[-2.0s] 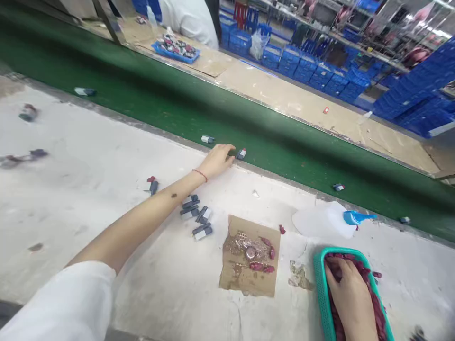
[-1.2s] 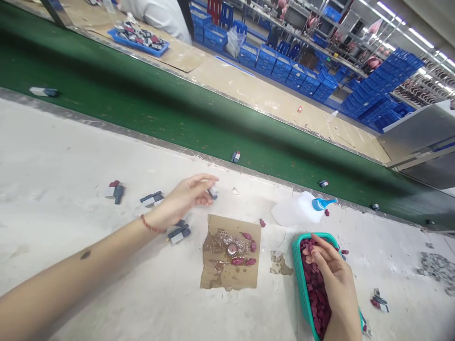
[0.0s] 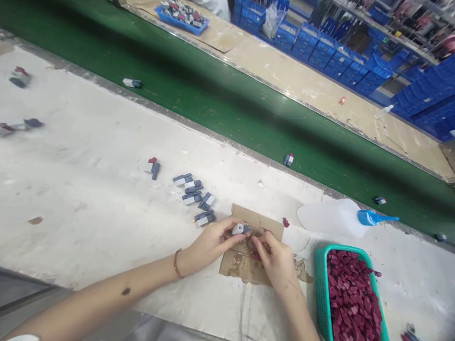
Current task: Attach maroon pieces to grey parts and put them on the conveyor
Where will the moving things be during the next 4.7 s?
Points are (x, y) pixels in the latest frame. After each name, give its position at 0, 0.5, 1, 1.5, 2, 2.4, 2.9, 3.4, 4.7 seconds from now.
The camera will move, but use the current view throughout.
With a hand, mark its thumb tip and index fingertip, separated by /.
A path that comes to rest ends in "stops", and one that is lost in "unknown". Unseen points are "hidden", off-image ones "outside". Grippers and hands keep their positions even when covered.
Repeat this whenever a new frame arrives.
grey plastic part: (241, 229) (244, 234) (246, 241) (244, 246) (243, 247) (244, 248) (252, 241) (252, 150) (317, 178)
grey plastic part: (132, 83) (132, 83) (132, 83) (132, 83) (132, 83) (132, 83) (132, 83) (132, 83) (234, 238)
maroon plastic piece: (251, 242) (259, 239) (266, 245) (253, 246) (254, 247) (251, 243) (261, 237) (261, 154) (324, 182)
left hand: (243, 234)/(244, 229) (244, 238)/(250, 234) (245, 243)/(252, 241) (247, 250)/(253, 247) (250, 249)/(249, 253) (254, 250)/(248, 257) (258, 248)/(246, 248) (256, 153)/(254, 150) (248, 249)/(244, 244)
right hand: (253, 237)/(256, 252) (262, 236)/(263, 252) (268, 234)/(271, 250) (259, 234)/(263, 251) (261, 243)/(253, 241) (240, 252)/(244, 234) (265, 267)/(267, 243) (334, 271)/(326, 270) (254, 238)/(256, 252)

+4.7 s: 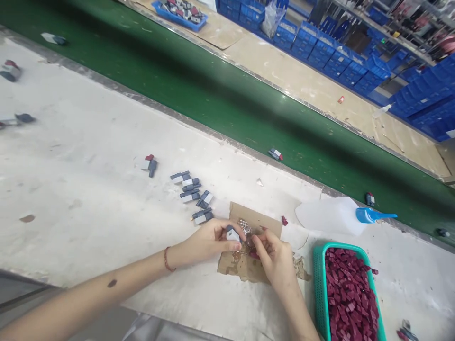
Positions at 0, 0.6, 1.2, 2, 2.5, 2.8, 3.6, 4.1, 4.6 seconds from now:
grey plastic part: (232, 235) (235, 229) (239, 241) (235, 242) (243, 253) (250, 220) (269, 151) stops
grey plastic part: (205, 199) (205, 199) (205, 199) (205, 199) (205, 199) (205, 199) (205, 199) (199, 207) (201, 201)
maroon plastic piece: (251, 241) (261, 235) (255, 243) (243, 241) (250, 254) (262, 219) (276, 155) stops
maroon plastic piece: hidden hidden hidden hidden hidden hidden (330, 276) (263, 244) (249, 241)
left hand: (246, 247)/(242, 242) (240, 237)/(243, 232) (241, 248)/(247, 249) (241, 250)/(238, 254) (242, 258)/(229, 266) (240, 220)/(236, 220) (213, 205)/(220, 195) (199, 207)/(208, 206) (207, 203)/(203, 204)
right hand: (253, 236)/(255, 250) (261, 231)/(265, 246) (262, 235)/(263, 250) (251, 236)/(252, 254) (249, 251)/(241, 268) (322, 260)/(315, 261) (337, 267)/(328, 270) (264, 237)/(267, 251) (252, 237)/(250, 249)

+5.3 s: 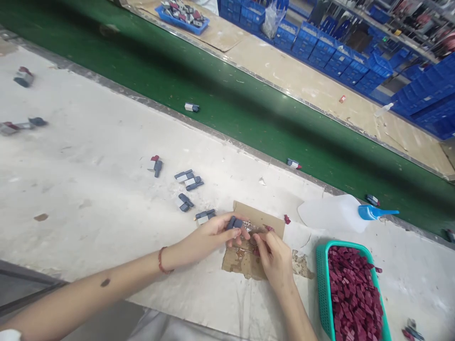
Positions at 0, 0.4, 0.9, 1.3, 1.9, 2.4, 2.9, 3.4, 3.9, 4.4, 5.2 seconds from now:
grey plastic part: (235, 224) (238, 232) (240, 239) (241, 243) (239, 243) (239, 243) (240, 244) (242, 245) (257, 258) (262, 180) (297, 153)
grey plastic part: (192, 107) (192, 107) (192, 107) (192, 107) (192, 107) (192, 107) (192, 107) (192, 107) (192, 107) (192, 107) (305, 163)
maroon plastic piece: (253, 239) (263, 237) (265, 239) (254, 244) (249, 245) (250, 243) (249, 244) (254, 248) (269, 261) (273, 183) (303, 152)
left hand: (246, 232)/(248, 225) (245, 237)/(243, 226) (246, 250)/(246, 235) (248, 247)/(242, 238) (249, 249)/(241, 241) (248, 245)/(241, 240) (246, 247)/(239, 240) (246, 254)/(240, 245) (245, 264)/(251, 265) (253, 181)/(251, 176) (297, 164)/(298, 163)
right hand: (258, 234)/(255, 248) (268, 230)/(265, 241) (272, 236)/(268, 238) (259, 248)/(258, 246) (255, 249)/(251, 254) (255, 252)/(252, 256) (254, 254)/(248, 249) (254, 260)/(245, 258) (257, 269)/(250, 266) (332, 274)/(325, 264) (362, 287)/(350, 276)

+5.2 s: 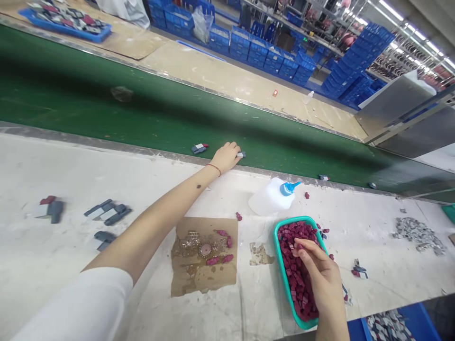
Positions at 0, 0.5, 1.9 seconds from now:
grey plastic part: (240, 154) (212, 172) (161, 239)
maroon plastic piece: (294, 247) (242, 240) (206, 243)
left hand: (240, 157)/(242, 156) (221, 175)/(217, 171) (188, 239)/(191, 237)
right hand: (299, 248)/(294, 242) (244, 238)/(239, 231) (208, 243)/(207, 254)

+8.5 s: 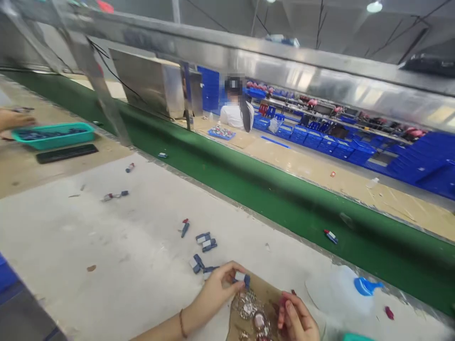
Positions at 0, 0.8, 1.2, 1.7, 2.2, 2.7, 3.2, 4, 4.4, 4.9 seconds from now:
grey plastic part: (242, 278) (247, 285) (246, 287) (244, 282) (243, 294) (249, 310) (248, 314) (250, 305) (252, 208) (262, 208)
grey plastic part: (163, 154) (163, 154) (163, 154) (163, 154) (163, 154) (163, 154) (163, 154) (163, 154) (163, 154) (216, 189)
maroon plastic piece: (286, 303) (282, 299) (268, 300) (252, 306) (252, 309) (263, 310) (255, 310) (257, 306) (256, 208) (263, 206)
left hand: (249, 282)/(243, 276) (250, 304)/(245, 289) (247, 303)/(245, 293) (246, 299)/(248, 282) (248, 308)/(247, 301) (249, 322)/(251, 321) (250, 324)/(251, 324) (254, 313)/(256, 311) (239, 205)/(238, 203) (226, 195)/(227, 193)
right hand: (285, 299)/(279, 295) (289, 298)/(284, 308) (271, 303)/(269, 311) (258, 316)/(252, 327) (257, 316)/(252, 332) (271, 308)/(265, 317) (259, 313)/(254, 323) (261, 323)/(252, 319) outside outside

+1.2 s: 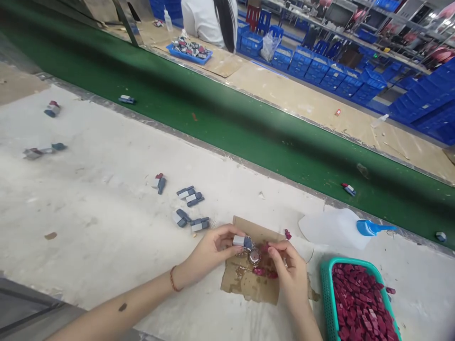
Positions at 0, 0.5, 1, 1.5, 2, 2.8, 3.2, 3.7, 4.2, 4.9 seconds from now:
grey plastic part: (242, 242) (239, 236) (240, 245) (246, 257) (246, 259) (247, 255) (244, 152) (259, 151) stops
grey plastic part: (127, 99) (127, 99) (127, 99) (127, 99) (127, 99) (127, 99) (127, 99) (204, 137) (214, 159) (236, 239)
maroon plastic piece: (267, 248) (250, 253) (250, 254) (262, 256) (253, 257) (256, 256) (250, 152) (261, 148) stops
maroon plastic piece: hidden hidden hidden hidden hidden hidden hidden hidden (351, 296) (286, 267)
left hand: (245, 248)/(243, 238) (243, 246)/(245, 229) (246, 253)/(245, 245) (248, 263)/(250, 259) (249, 264)/(250, 261) (252, 256)/(254, 252) (231, 153)/(229, 150) (213, 142)/(214, 139) (218, 154)/(224, 156) (242, 233)/(239, 232)
right hand: (269, 246)/(267, 251) (257, 256)/(251, 263) (256, 256)/(251, 266) (270, 252)/(263, 257) (257, 256)/(253, 262) (260, 261)/(251, 258) (364, 312)/(357, 301) (349, 291)/(336, 277) (348, 289)/(346, 293) (289, 258)/(285, 262)

